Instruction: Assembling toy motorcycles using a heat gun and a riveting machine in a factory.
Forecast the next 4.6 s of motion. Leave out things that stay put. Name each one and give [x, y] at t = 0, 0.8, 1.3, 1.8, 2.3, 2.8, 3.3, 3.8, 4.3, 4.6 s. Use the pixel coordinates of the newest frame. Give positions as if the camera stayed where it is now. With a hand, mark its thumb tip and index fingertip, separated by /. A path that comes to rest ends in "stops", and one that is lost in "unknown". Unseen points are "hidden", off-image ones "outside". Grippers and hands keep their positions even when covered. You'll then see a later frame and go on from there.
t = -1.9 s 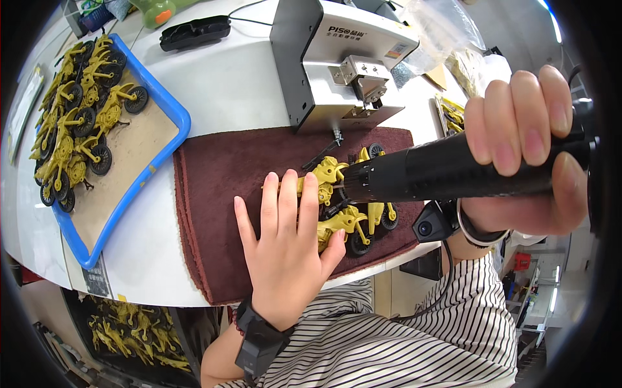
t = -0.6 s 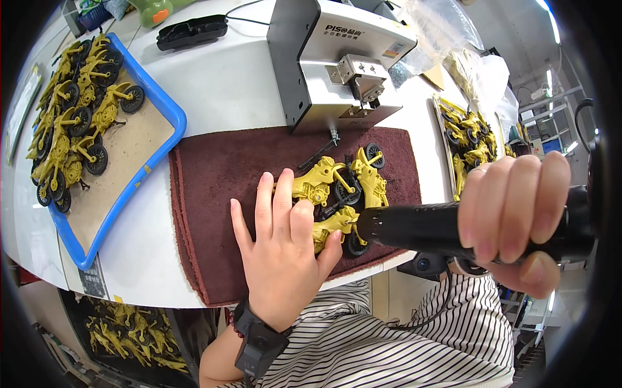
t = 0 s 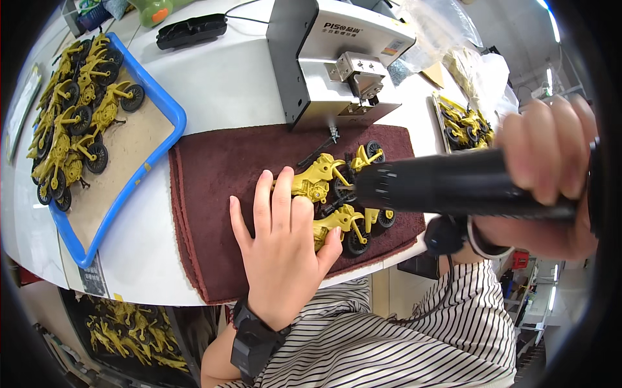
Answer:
black electric screwdriver: [476, 182] [459, 190] [444, 197] [513, 108] [476, 58] [467, 240] [446, 271] [524, 165] [472, 57] [500, 156]
left hand: [326, 231]/[302, 216] [327, 229]/[299, 216] [328, 227]/[299, 210] [328, 232]/[304, 212] [312, 251]/[314, 220] [314, 249]/[310, 219] [319, 251]/[314, 220] [319, 249]/[317, 220] [334, 245]/[339, 218] [339, 245]/[345, 219]

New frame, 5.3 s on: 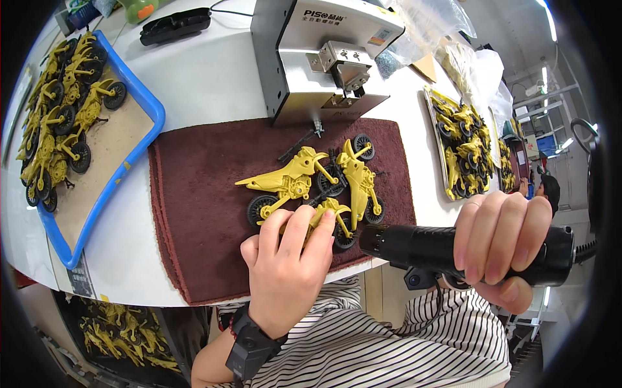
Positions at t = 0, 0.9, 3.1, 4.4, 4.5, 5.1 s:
black electric screwdriver: [465, 250] [486, 53] [543, 125] [393, 241] [371, 245] [369, 282]
yellow toy motorcycle: [313, 219] [294, 222] stops
left hand: [323, 243]/[325, 217] [359, 257]/[369, 224] [373, 249]/[355, 196] [377, 246]/[358, 193] [380, 249]/[362, 194] [372, 239]/[356, 192]

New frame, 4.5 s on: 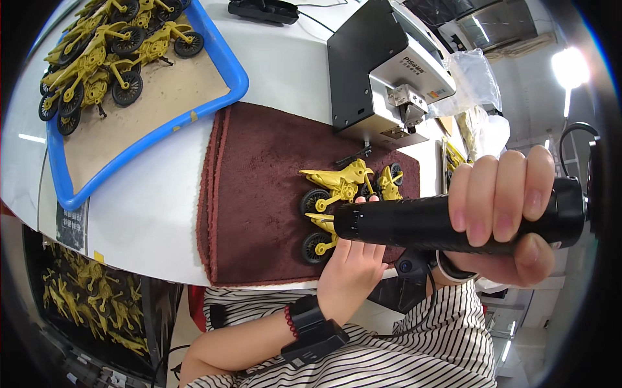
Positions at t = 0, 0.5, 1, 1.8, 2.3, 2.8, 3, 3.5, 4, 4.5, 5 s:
black electric screwdriver: [455, 219] [457, 240] [508, 129] [469, 195] [449, 206] [538, 188] [516, 136] [500, 123] [456, 122] [449, 121] [460, 97]
left hand: [381, 265]/[381, 212] [381, 253]/[379, 208] [385, 251]/[374, 197] [378, 238]/[373, 177] [383, 223]/[384, 180] [380, 239]/[377, 182] [375, 239]/[370, 181] [374, 238]/[369, 181] [377, 240]/[361, 201] [377, 240]/[366, 199] [376, 234]/[373, 181]
right hand: [523, 260]/[538, 201] [499, 306]/[541, 250] [562, 135]/[555, 107] [547, 234]/[551, 181] [502, 256]/[522, 197] unknown

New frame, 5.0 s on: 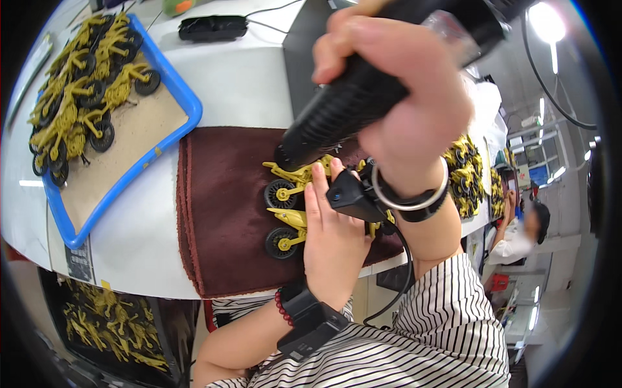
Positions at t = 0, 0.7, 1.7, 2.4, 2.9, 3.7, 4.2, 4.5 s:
black electric screwdriver: [374, 82] [471, 237] [456, 242] [457, 235] [458, 236] [466, 242] stops
yellow toy motorcycle: [303, 178] [319, 170] [240, 246] hidden hidden hidden hidden hidden
yellow toy motorcycle: [296, 223] [321, 188] [234, 272] hidden hidden hidden hidden hidden
yellow toy motorcycle: [368, 195] [368, 195] [261, 273] hidden hidden hidden hidden hidden
yellow toy motorcycle: hidden hidden hidden [79, 139] [84, 143] [319, 175] [304, 171] [304, 171]
yellow toy motorcycle: hidden hidden hidden hidden [74, 157] [304, 206] [297, 209] [300, 226]
left hand: [366, 229]/[351, 177] [301, 208]/[303, 160] [249, 273]/[214, 229] [88, 163]/[56, 108] [90, 177]/[68, 123] [297, 218]/[296, 152] [269, 223]/[257, 184] [287, 254]/[291, 214]
right hand: [408, 85]/[392, 32] [491, 248]/[494, 228] [479, 251]/[482, 234] [480, 240]/[480, 224] [481, 244]/[480, 226] [485, 257]/[486, 238] [484, 262]/[487, 242] [483, 265]/[488, 243]

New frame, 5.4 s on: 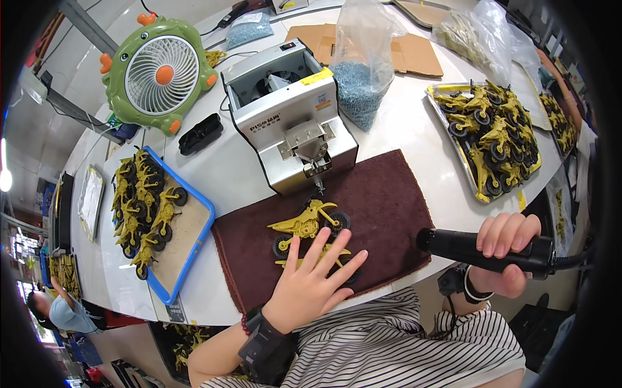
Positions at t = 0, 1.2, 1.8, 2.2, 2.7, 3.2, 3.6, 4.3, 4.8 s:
yellow toy motorcycle: [306, 223] [314, 238] [312, 230] [311, 231] [299, 224] stops
yellow toy motorcycle: [319, 262] [319, 281] [320, 280] [326, 269] [330, 261] stops
yellow toy motorcycle: [166, 207] [166, 207] [166, 207] [166, 207] [166, 207] [166, 207] [170, 206] [376, 193] [343, 185]
yellow toy motorcycle: hidden hidden hidden hidden hidden hidden hidden [383, 226] [365, 216]
left hand: [349, 294]/[360, 255] [318, 289]/[315, 250] [324, 286]/[318, 240] [330, 281]/[338, 255] [358, 283]/[361, 229] [353, 256]/[337, 204] [179, 216]/[162, 187] [401, 206]/[389, 190] [354, 184]/[329, 202]

